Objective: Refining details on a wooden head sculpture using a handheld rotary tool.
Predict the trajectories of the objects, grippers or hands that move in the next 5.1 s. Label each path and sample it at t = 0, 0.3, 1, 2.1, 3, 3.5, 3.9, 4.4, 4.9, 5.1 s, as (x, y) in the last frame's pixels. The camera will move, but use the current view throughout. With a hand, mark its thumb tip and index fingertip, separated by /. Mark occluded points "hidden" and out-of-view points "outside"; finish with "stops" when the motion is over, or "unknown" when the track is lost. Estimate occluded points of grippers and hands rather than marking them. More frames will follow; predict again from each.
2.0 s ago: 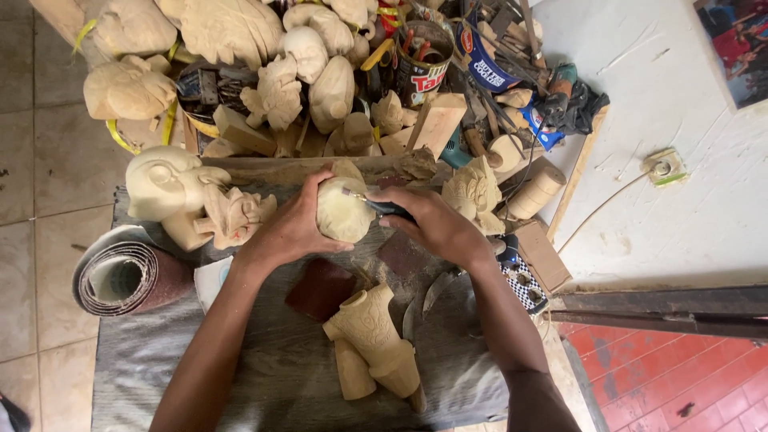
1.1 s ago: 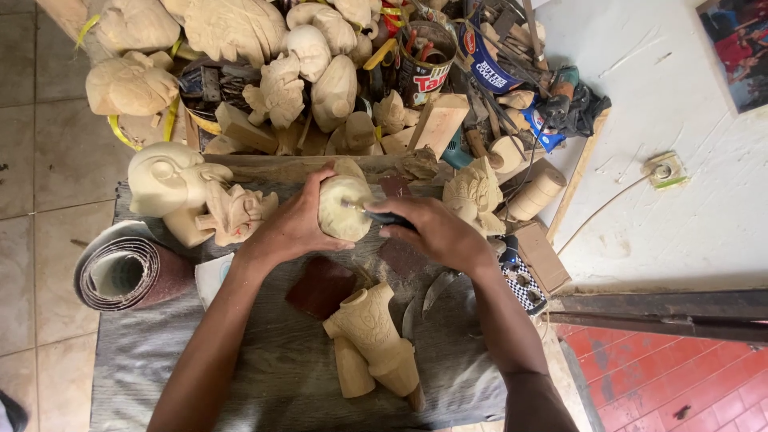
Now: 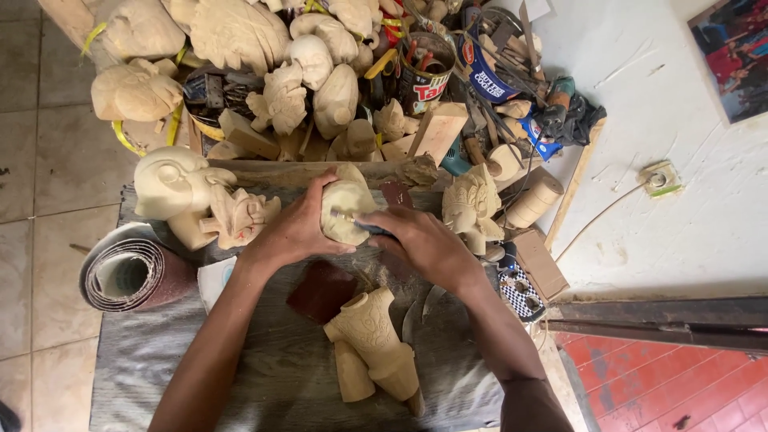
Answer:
black handheld rotary tool: (377, 229) (377, 231) (398, 228) (387, 216) (401, 216) (396, 225) (407, 204) (391, 218) (382, 218) (386, 210)
right hand: (369, 237)/(351, 222) (373, 242)/(348, 223) (383, 241)/(365, 229) (394, 234)/(374, 204) (397, 225)/(385, 212) (391, 235)/(381, 223) (409, 218)/(396, 198) (387, 229)/(370, 203) (380, 233)/(365, 218) (385, 224)/(370, 208)

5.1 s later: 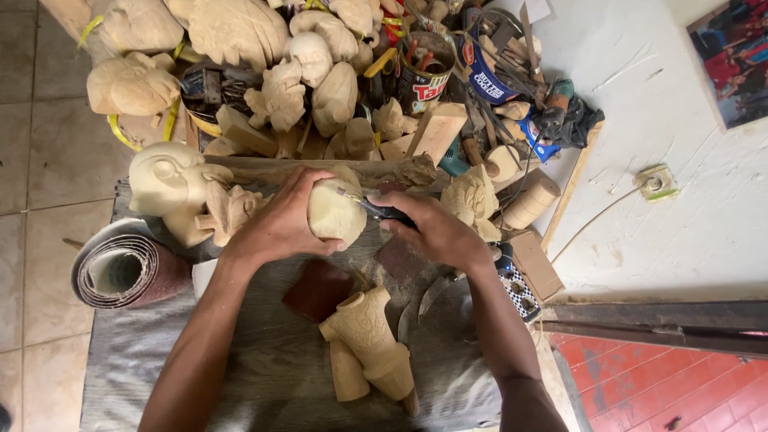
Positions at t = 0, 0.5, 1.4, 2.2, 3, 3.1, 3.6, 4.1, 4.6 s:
pale rounded wooden head sculpture: (336, 209) (336, 209) (341, 210) (342, 213) (348, 227) (344, 230) (346, 225) (330, 211) (333, 209)
black handheld rotary tool: (384, 211) (384, 212) (393, 212) (399, 205) (399, 205) (398, 205) (401, 206) (377, 211) (386, 211)
left hand: (339, 253)/(331, 176) (339, 254)/(331, 178) (359, 246)/(317, 196) (357, 240)/(315, 169) (355, 255)/(342, 176) (344, 259)/(347, 177) (360, 254)/(340, 170) (331, 235)/(323, 155) (351, 230)/(320, 151)
right hand: (383, 225)/(368, 209) (379, 225)/(363, 209) (383, 224)/(367, 208) (400, 218)/(384, 195) (399, 221)/(381, 197) (401, 220)/(384, 194) (399, 217)/(383, 192) (376, 224)/(364, 210) (379, 223)/(366, 213)

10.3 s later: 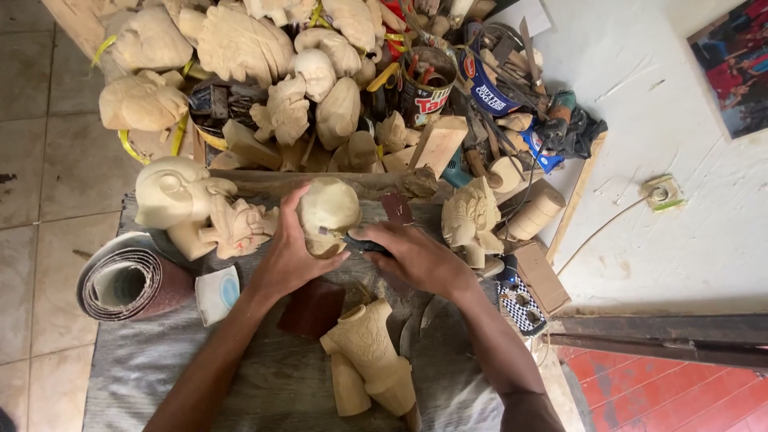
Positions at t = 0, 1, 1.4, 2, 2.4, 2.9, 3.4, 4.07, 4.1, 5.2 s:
black handheld rotary tool: (365, 245) (370, 219) (377, 216) (377, 225) (386, 212) (383, 212) (380, 215) (392, 213) (391, 215) (378, 228)
right hand: (365, 256)/(355, 244) (369, 230)/(360, 219) (371, 220)/(367, 201) (372, 237)/(361, 224) (381, 224)/(371, 211) (377, 227)/(366, 211) (372, 226)/(364, 210) (387, 232)/(379, 215) (388, 231)/(379, 214) (370, 244)/(361, 229)

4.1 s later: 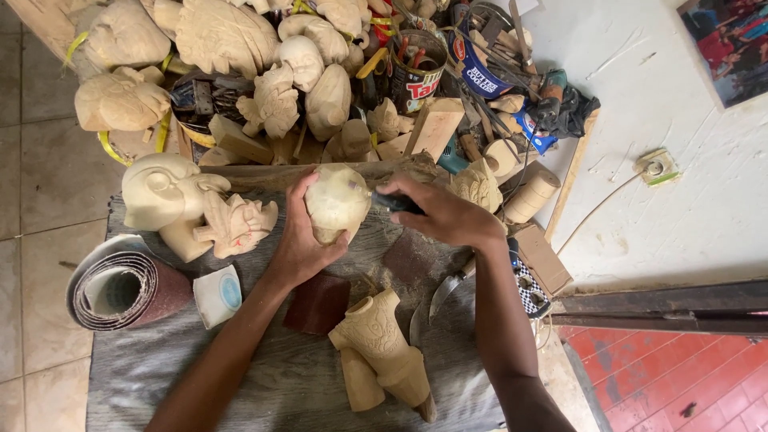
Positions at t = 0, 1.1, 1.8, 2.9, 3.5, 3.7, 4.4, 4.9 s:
black handheld rotary tool: (396, 202) (383, 216) (377, 222) (365, 228) (371, 233) (377, 230) (385, 228) (384, 224)
left hand: (347, 240)/(315, 175) (350, 242)/(314, 173) (353, 244)/(314, 174) (358, 251)/(315, 177) (358, 251)/(315, 178) (360, 253)/(316, 174) (300, 200)/(316, 173) (298, 199)/(315, 174)
right hand: (393, 218)/(383, 201) (376, 233)/(366, 218) (375, 235)/(361, 221) (363, 239)/(350, 226) (372, 244)/(355, 229) (378, 241)/(358, 227) (387, 239)/(362, 220) (388, 239)/(366, 221)

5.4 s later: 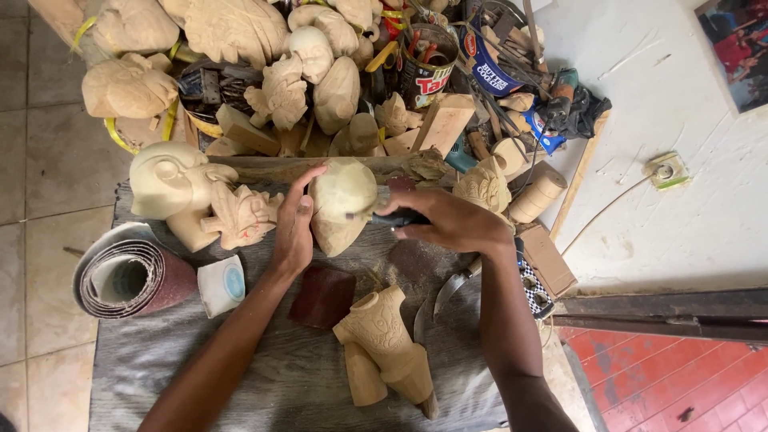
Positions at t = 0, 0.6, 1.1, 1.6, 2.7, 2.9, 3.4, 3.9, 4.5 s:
black handheld rotary tool: (398, 218) (399, 196) (398, 189) (396, 193) (397, 200) (394, 197) (388, 202) (379, 227) (379, 229)
right hand: (396, 230)/(376, 217) (392, 212)/(381, 201) (390, 200)/(382, 187) (384, 203)/(377, 193) (393, 216)/(376, 195) (391, 213)/(373, 194) (380, 214)/(372, 206) (374, 226)/(362, 215) (373, 229)/(362, 216)

